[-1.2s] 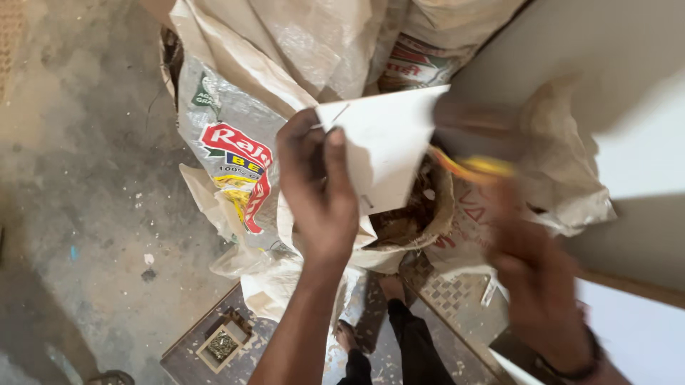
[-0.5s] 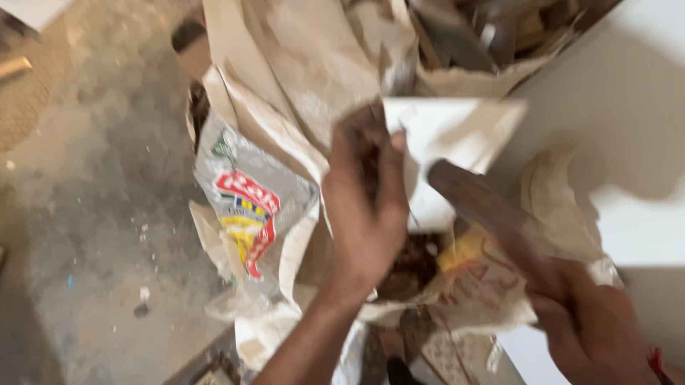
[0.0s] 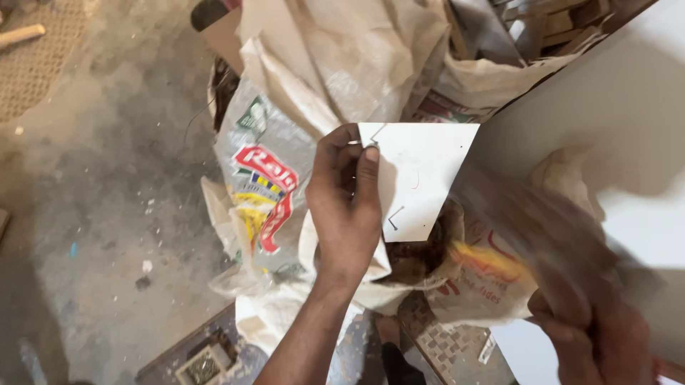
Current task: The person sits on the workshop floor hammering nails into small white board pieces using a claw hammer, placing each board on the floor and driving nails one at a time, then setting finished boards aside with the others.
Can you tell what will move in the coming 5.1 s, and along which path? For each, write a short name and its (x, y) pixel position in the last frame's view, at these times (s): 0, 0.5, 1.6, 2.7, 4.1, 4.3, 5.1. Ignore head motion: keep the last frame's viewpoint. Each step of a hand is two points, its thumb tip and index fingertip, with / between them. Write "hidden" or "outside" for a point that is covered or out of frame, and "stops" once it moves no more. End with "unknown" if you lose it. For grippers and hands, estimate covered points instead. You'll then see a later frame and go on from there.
claw hammer with wooden handle: (535, 251) (366, 310) outside outside outside outside outside
white trapezoid board piece: (412, 176) (295, 355) outside outside outside outside outside
left hand: (372, 153)/(362, 133) (228, 336)/(220, 321) outside outside outside outside outside
right hand: (525, 295)/(537, 282) (385, 354)/(378, 326) outside outside outside unknown

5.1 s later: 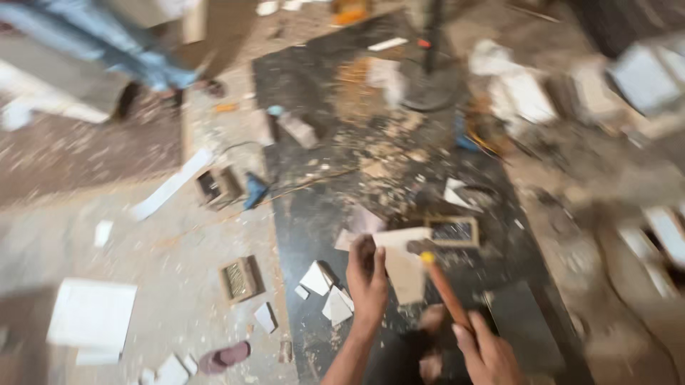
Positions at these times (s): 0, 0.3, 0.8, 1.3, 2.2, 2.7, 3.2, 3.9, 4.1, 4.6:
claw hammer with wooden handle: (441, 284) (431, 277) (396, 299) (385, 264) (368, 240) (369, 281) (370, 265) (390, 261) (391, 258) (394, 265)
white trapezoid board piece: (404, 262) (395, 259) (378, 292) (373, 284) (360, 281) (355, 294) (367, 283) stops
left hand: (380, 251)/(372, 238) (372, 257)/(362, 249) (362, 304)/(356, 304) (354, 271)/(348, 263) (341, 263)/(334, 257) (341, 278)/(335, 274) (359, 282)/(352, 277) (386, 274)/(386, 268) (391, 274)/(387, 269) (370, 266)/(367, 262)
right hand: (461, 334)/(471, 319) (450, 299)/(453, 287) (416, 299)/(416, 295) (408, 267)/(408, 261) (379, 251)/(381, 244) (387, 289)/(390, 285) (386, 278)/(388, 274) (401, 277)/(402, 277) (399, 277)/(400, 276) (400, 283)/(401, 282)

